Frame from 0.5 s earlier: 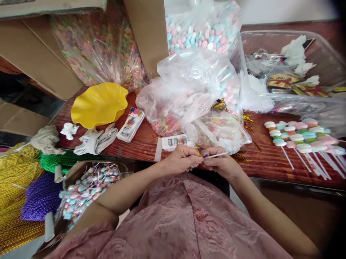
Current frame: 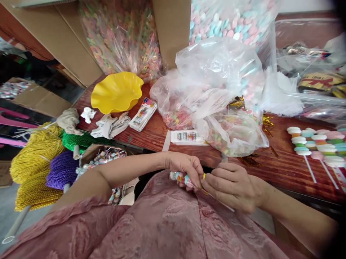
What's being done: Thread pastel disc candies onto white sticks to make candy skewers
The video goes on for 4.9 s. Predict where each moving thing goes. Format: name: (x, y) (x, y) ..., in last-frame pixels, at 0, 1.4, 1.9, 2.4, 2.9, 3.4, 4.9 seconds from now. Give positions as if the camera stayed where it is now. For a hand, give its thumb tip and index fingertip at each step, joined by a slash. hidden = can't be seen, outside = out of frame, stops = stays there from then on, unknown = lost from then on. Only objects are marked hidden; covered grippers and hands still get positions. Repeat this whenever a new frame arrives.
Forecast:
wrapped pastel candy skewer: (185, 180) (169, 156) (134, 157) hidden hidden hidden hidden
candy skewer with blue bottom disc: (299, 142) (299, 142) (299, 142) (299, 142) (296, 143) (302, 147) (241, 146)
gold twist tie: (204, 177) hidden (135, 170) hidden hidden hidden hidden
left hand: (205, 192)/(199, 190) (164, 156)/(172, 144) (133, 169)/(135, 168) unknown

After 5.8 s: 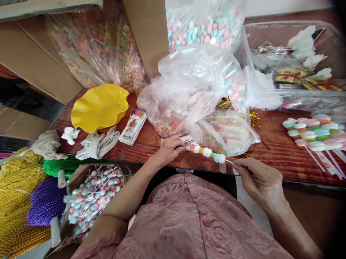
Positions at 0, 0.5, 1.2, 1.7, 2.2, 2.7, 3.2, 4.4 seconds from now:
candy skewer with blue bottom disc: (208, 153) (202, 152) (199, 158) (200, 157) (196, 160) (195, 155) (193, 149) (188, 162)
clear printed candy wrapper: (186, 142) (190, 145) (189, 154) (191, 155) (192, 159) (193, 155) (193, 149) (188, 162)
left hand: (185, 147)/(185, 150) (192, 154)/(191, 144) (186, 156)/(189, 155) (194, 161)/(191, 158) (198, 166)/(192, 160) (201, 166)/(203, 156) (206, 143)/(201, 143) (201, 146)/(197, 157)
right hand: (235, 166)/(232, 165) (227, 165)/(226, 168) (225, 170)/(222, 170) (226, 164)/(222, 165) (218, 165)/(212, 168) (203, 159)/(200, 164) (213, 130)/(209, 134) (208, 143)/(201, 135)

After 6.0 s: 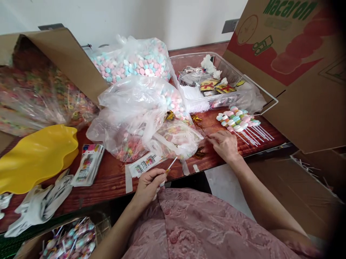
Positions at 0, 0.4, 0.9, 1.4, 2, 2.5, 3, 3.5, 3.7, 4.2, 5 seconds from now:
candy skewer with blue bottom disc: (161, 183) (156, 184) (153, 182) (155, 184) (160, 177) (149, 179) (155, 183) (146, 206) (145, 210) (143, 196) (139, 177)
clear printed candy wrapper: (161, 183) (156, 184) (153, 182) (155, 184) (160, 177) (149, 179) (155, 183) (146, 206) (145, 210) (143, 196) (139, 177)
gold twist tie: hidden (212, 136) (210, 138) (205, 140) (161, 172) (154, 167) (159, 173) (161, 195) (158, 203) hidden hidden
left hand: (166, 174)/(167, 175) (163, 173)/(162, 173) (161, 170)/(161, 170) (162, 172)/(163, 172) (163, 168)/(167, 166) (152, 171)/(157, 172) (157, 174)/(159, 180) (159, 194)/(160, 195) (159, 202)/(161, 201) (159, 207)/(157, 206) (140, 188)/(137, 188)
right hand: (210, 138)/(209, 139) (211, 135)/(210, 137) (214, 140)/(214, 141) (207, 139)/(207, 141) (163, 172)/(166, 173) (155, 171)/(160, 173) (158, 177)/(162, 179) (169, 190)/(158, 195) (170, 197)/(158, 202) (161, 198)/(163, 200) (157, 174)/(159, 177)

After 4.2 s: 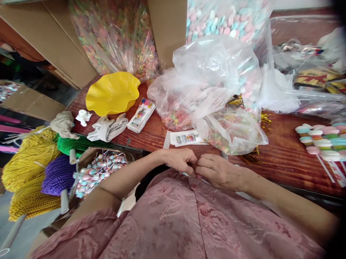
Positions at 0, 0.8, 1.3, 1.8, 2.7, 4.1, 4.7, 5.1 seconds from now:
candy skewer with blue bottom disc: (188, 163) (190, 146) (204, 136) (196, 133) hidden hidden hidden hidden
candy skewer with pink bottom discs: (308, 140) (308, 140) (308, 140) (308, 140) (308, 140) hidden hidden (233, 157)
clear printed candy wrapper: (188, 163) (190, 146) (204, 136) (196, 133) hidden hidden hidden hidden
left hand: (194, 180)/(192, 178) (193, 156)/(187, 154) (206, 128)/(206, 114) (200, 134)/(203, 135) unknown
right hand: (200, 174)/(198, 176) (207, 152)/(205, 156) (211, 139)/(212, 145) (202, 155)/(196, 156) (218, 161)/(215, 164) unknown

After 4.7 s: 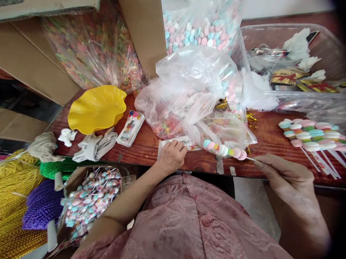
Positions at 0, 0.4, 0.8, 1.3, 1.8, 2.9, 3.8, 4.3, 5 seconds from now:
candy skewer with pink bottom discs: hidden (227, 160) (218, 159) (217, 156) (222, 154) (206, 157) (198, 118) (226, 119) (219, 153)
clear printed candy wrapper: (181, 144) (183, 145) (178, 145) (179, 145) (175, 145) (180, 146) (198, 136) (205, 138) (189, 146)
left hand: (183, 152)/(183, 152) (182, 150)/(183, 150) (180, 150)/(181, 152) (176, 150)/(178, 152) (174, 152)/(177, 153) (177, 151)/(177, 154) (191, 138)/(192, 142) (189, 142)/(188, 145) (183, 145)/(184, 146)

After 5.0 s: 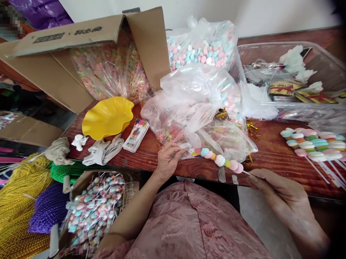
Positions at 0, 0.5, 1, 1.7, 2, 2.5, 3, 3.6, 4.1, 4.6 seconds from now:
candy skewer with pink bottom discs: (218, 160) (218, 163) (217, 164) (212, 165) (209, 168) (202, 164) (195, 166) (187, 163) (188, 163) (191, 165)
clear printed candy wrapper: (185, 150) (187, 151) (189, 151) (190, 156) (193, 160) (191, 161) (190, 165) (185, 163) (184, 164) (188, 166)
left hand: (184, 152)/(185, 153) (184, 157)/(186, 157) (184, 159)/(186, 158) (185, 158)/(186, 159) (187, 160)/(189, 161) (192, 173)/(192, 156) (192, 169)/(190, 168) (192, 166)/(185, 163) (184, 164)/(185, 164) (185, 167)/(187, 168)
right hand: (250, 180)/(246, 178) (249, 181)/(245, 180) (245, 179)/(242, 185) (248, 184)/(240, 180) (244, 180)/(237, 178) (233, 174)/(225, 172) (224, 175)/(215, 176) (211, 169)/(208, 175) (205, 166)/(207, 174) (214, 165)/(211, 172)

